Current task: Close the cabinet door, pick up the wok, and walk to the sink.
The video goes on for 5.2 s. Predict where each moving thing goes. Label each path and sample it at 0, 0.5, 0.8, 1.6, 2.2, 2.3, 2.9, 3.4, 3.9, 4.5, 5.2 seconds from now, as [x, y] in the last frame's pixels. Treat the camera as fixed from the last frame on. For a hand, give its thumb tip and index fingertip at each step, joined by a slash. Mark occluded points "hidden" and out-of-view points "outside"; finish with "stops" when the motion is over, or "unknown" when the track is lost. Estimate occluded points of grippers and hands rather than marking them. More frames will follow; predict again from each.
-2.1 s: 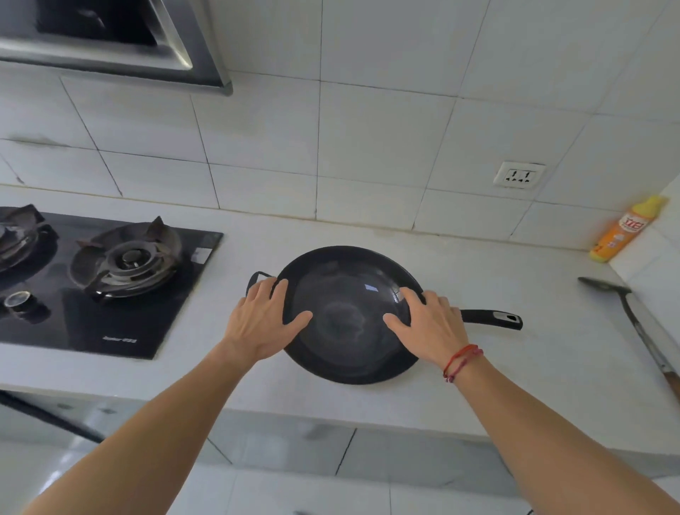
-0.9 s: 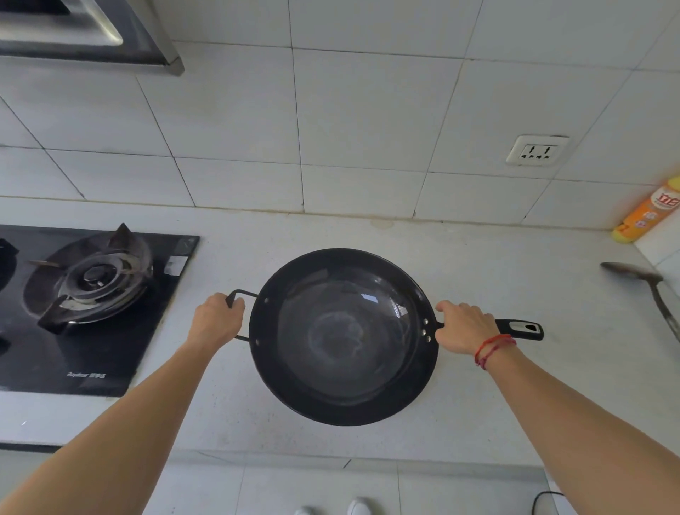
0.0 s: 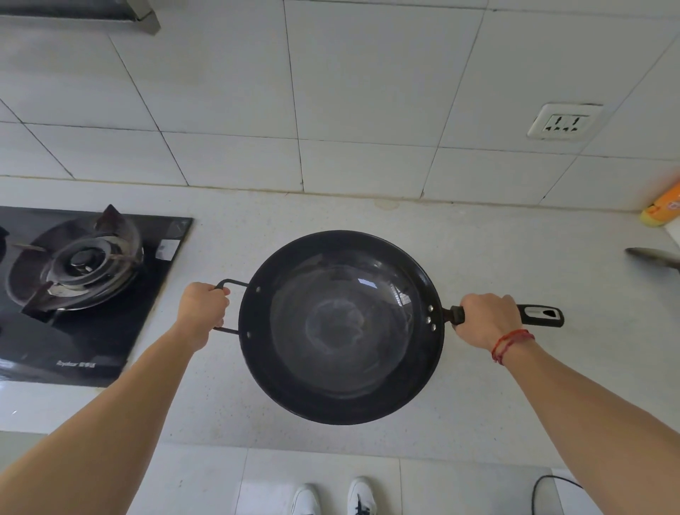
black wok with long handle: [341, 327] [328, 297] [298, 296] outside outside outside outside outside outside outside outside
left hand: [215, 300]/[229, 297] [174, 276]/[185, 273] [121, 292]/[126, 286] outside unknown
right hand: [456, 315]/[466, 316] [464, 269]/[468, 271] [434, 250]/[436, 251] [123, 310]/[120, 311] outside outside outside outside outside outside outside

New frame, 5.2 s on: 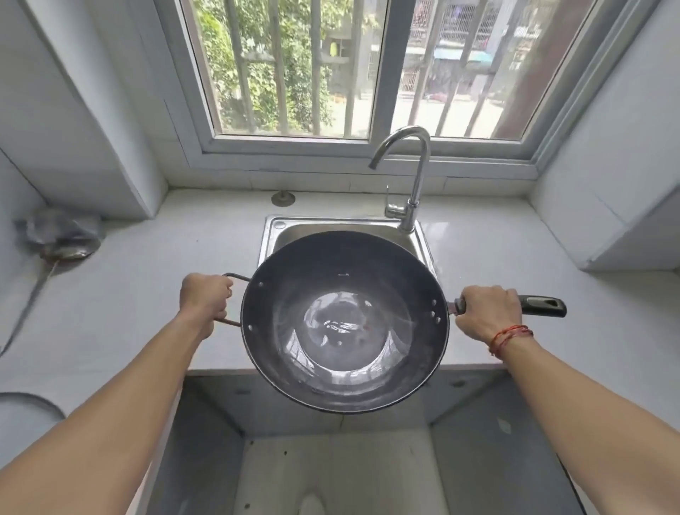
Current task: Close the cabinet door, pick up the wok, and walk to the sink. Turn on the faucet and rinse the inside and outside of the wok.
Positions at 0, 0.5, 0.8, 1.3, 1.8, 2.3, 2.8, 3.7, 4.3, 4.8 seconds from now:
black wok with long handle: [344, 321] [346, 272] [350, 257] [345, 257] [346, 259] [336, 254] stops
left hand: [227, 285]/[231, 284] [247, 246]/[251, 243] [260, 234]/[265, 233] [260, 236]/[269, 237] [260, 242]/[271, 241] [250, 241]/[260, 240] [252, 240]/[259, 242] [253, 238]/[263, 235] stops
right hand: [465, 307]/[465, 308] [439, 255]/[443, 258] [434, 245]/[435, 248] [427, 247]/[426, 248] [425, 251]/[425, 252] [418, 248]/[414, 247] [405, 241]/[404, 241] [386, 194]/[385, 199] [380, 192]/[380, 199] [380, 192]/[380, 197]

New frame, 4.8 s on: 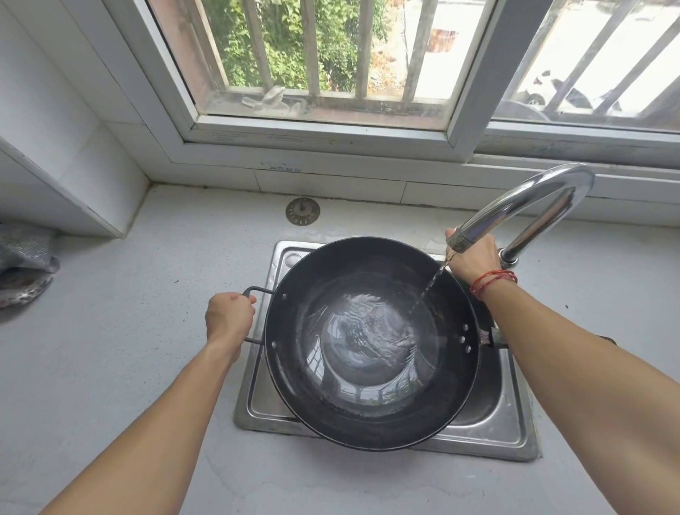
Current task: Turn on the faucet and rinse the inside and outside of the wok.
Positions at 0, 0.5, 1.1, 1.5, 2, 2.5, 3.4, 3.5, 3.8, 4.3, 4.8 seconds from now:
black wok with long handle: [371, 343] [371, 343] [372, 343] [371, 343] [370, 341] [366, 342] [368, 341] [368, 341] [368, 341] [353, 325] [320, 301]
left hand: [245, 306]/[260, 302] [245, 306]/[260, 302] [246, 306]/[260, 300] [245, 305]/[258, 300] [244, 303]/[256, 301] [244, 304]/[255, 301] [248, 302]/[254, 307] [249, 302]/[255, 307] [250, 300]/[256, 303] [222, 283]/[234, 282] [173, 259]/[188, 265]
right hand: [455, 239]/[454, 252] [451, 238]/[451, 250] [456, 238]/[456, 249] [456, 241]/[454, 249] [462, 246]/[465, 261] [500, 306]/[501, 322] [501, 332]/[496, 333] [499, 331]/[495, 333] [498, 333]/[494, 334] [488, 320]/[482, 319] [458, 295]/[455, 293]

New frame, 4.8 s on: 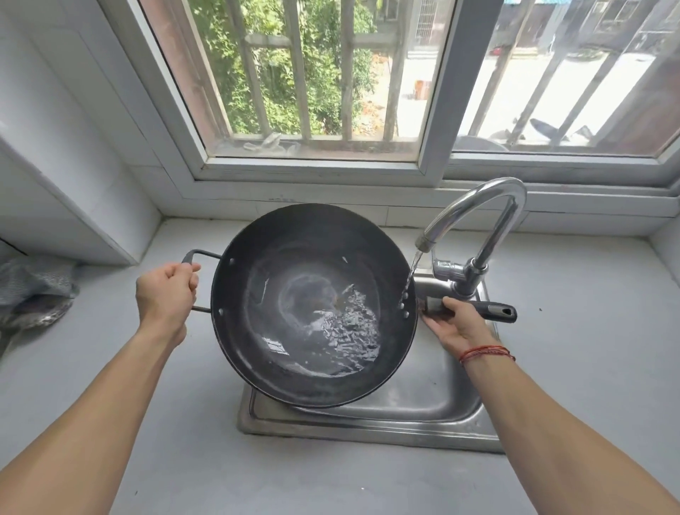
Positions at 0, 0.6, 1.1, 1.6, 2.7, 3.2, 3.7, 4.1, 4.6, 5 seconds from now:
black wok with long handle: [313, 306] [301, 293] [304, 309] [315, 340] [313, 356] [328, 356] [347, 361] [364, 368] [397, 374] [418, 367]
left hand: [187, 271]/[200, 275] [170, 256]/[181, 266] [177, 267]/[187, 277] [191, 284]/[202, 291] [178, 295]/[186, 299] [197, 297]/[206, 298] [221, 305]/[229, 305] [235, 321]/[245, 323] [265, 340]/[277, 342] [286, 341]/[295, 343]
right hand: [437, 299]/[434, 298] [420, 294]/[416, 291] [424, 305]/[420, 305] [437, 331]/[437, 333] [433, 342]/[438, 339] [451, 341]/[453, 341] [473, 345]/[473, 345] [498, 345]/[501, 348] [554, 335]/[559, 341] [587, 316]/[590, 328]

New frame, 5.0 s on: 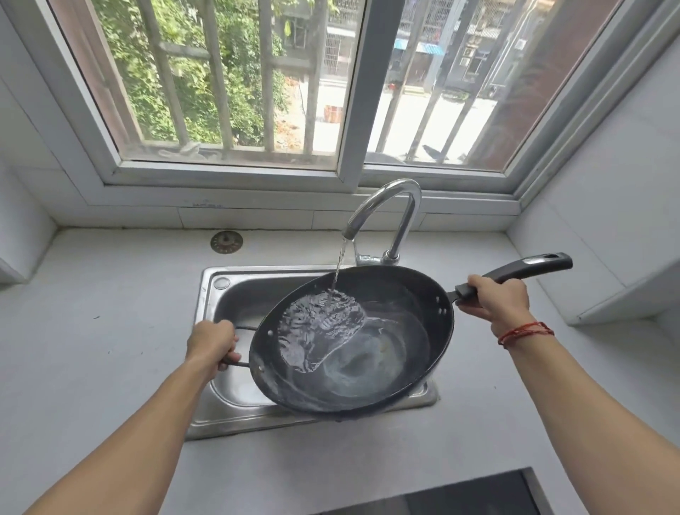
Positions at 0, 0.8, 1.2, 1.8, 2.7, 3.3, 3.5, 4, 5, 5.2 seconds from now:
black wok with long handle: [352, 341] [366, 306] [352, 286] [321, 269] [275, 254] [253, 268] [246, 276] [246, 307] [310, 352] [326, 353]
left hand: [225, 339]/[235, 340] [244, 322]/[254, 323] [235, 310]/[247, 306] [201, 285]/[208, 277] [130, 241]/[145, 236] [113, 217]/[132, 214] [109, 219]/[127, 218] [107, 240]/[123, 250] [178, 323]/[191, 326] [197, 328]/[209, 332]
right hand: [468, 281]/[470, 289] [484, 249]/[487, 255] [472, 256]/[467, 261] [436, 264]/[431, 267] [392, 269]/[384, 264] [361, 286]/[358, 283] [355, 293]/[353, 292] [357, 305]/[357, 304] [420, 319]/[421, 319] [438, 315]/[440, 316]

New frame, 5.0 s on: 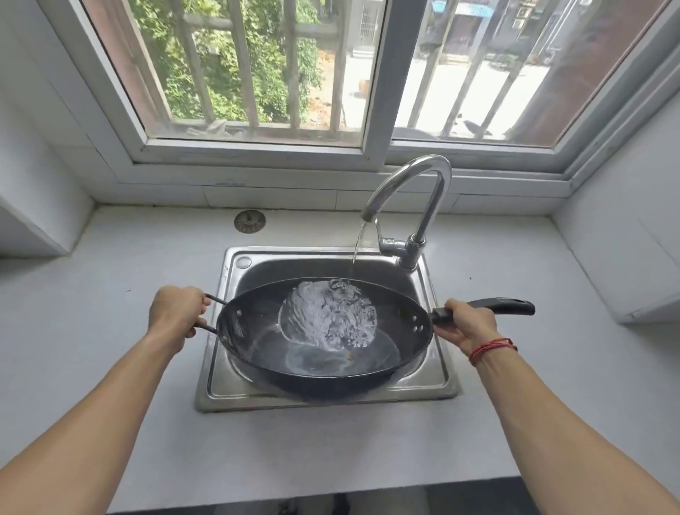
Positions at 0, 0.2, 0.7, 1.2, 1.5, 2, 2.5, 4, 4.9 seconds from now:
black wok with long handle: [325, 337] [341, 338] [373, 331] [387, 317] [387, 303] [372, 274] [342, 253] [270, 259] [270, 298]
left hand: [197, 301]/[209, 304] [215, 306]/[227, 310] [250, 312]/[260, 314] [267, 312]/[275, 314] [267, 307]/[276, 311] [253, 294]/[263, 288] [221, 269]/[232, 265] [136, 208]/[147, 211] [138, 224]/[149, 227]
right hand: [444, 309]/[445, 309] [464, 306]/[466, 307] [505, 284]/[507, 289] [520, 257]/[523, 266] [519, 245]/[523, 249] [502, 239]/[492, 244] [466, 241]/[461, 242] [384, 276]/[380, 275] [387, 298]/[378, 298]

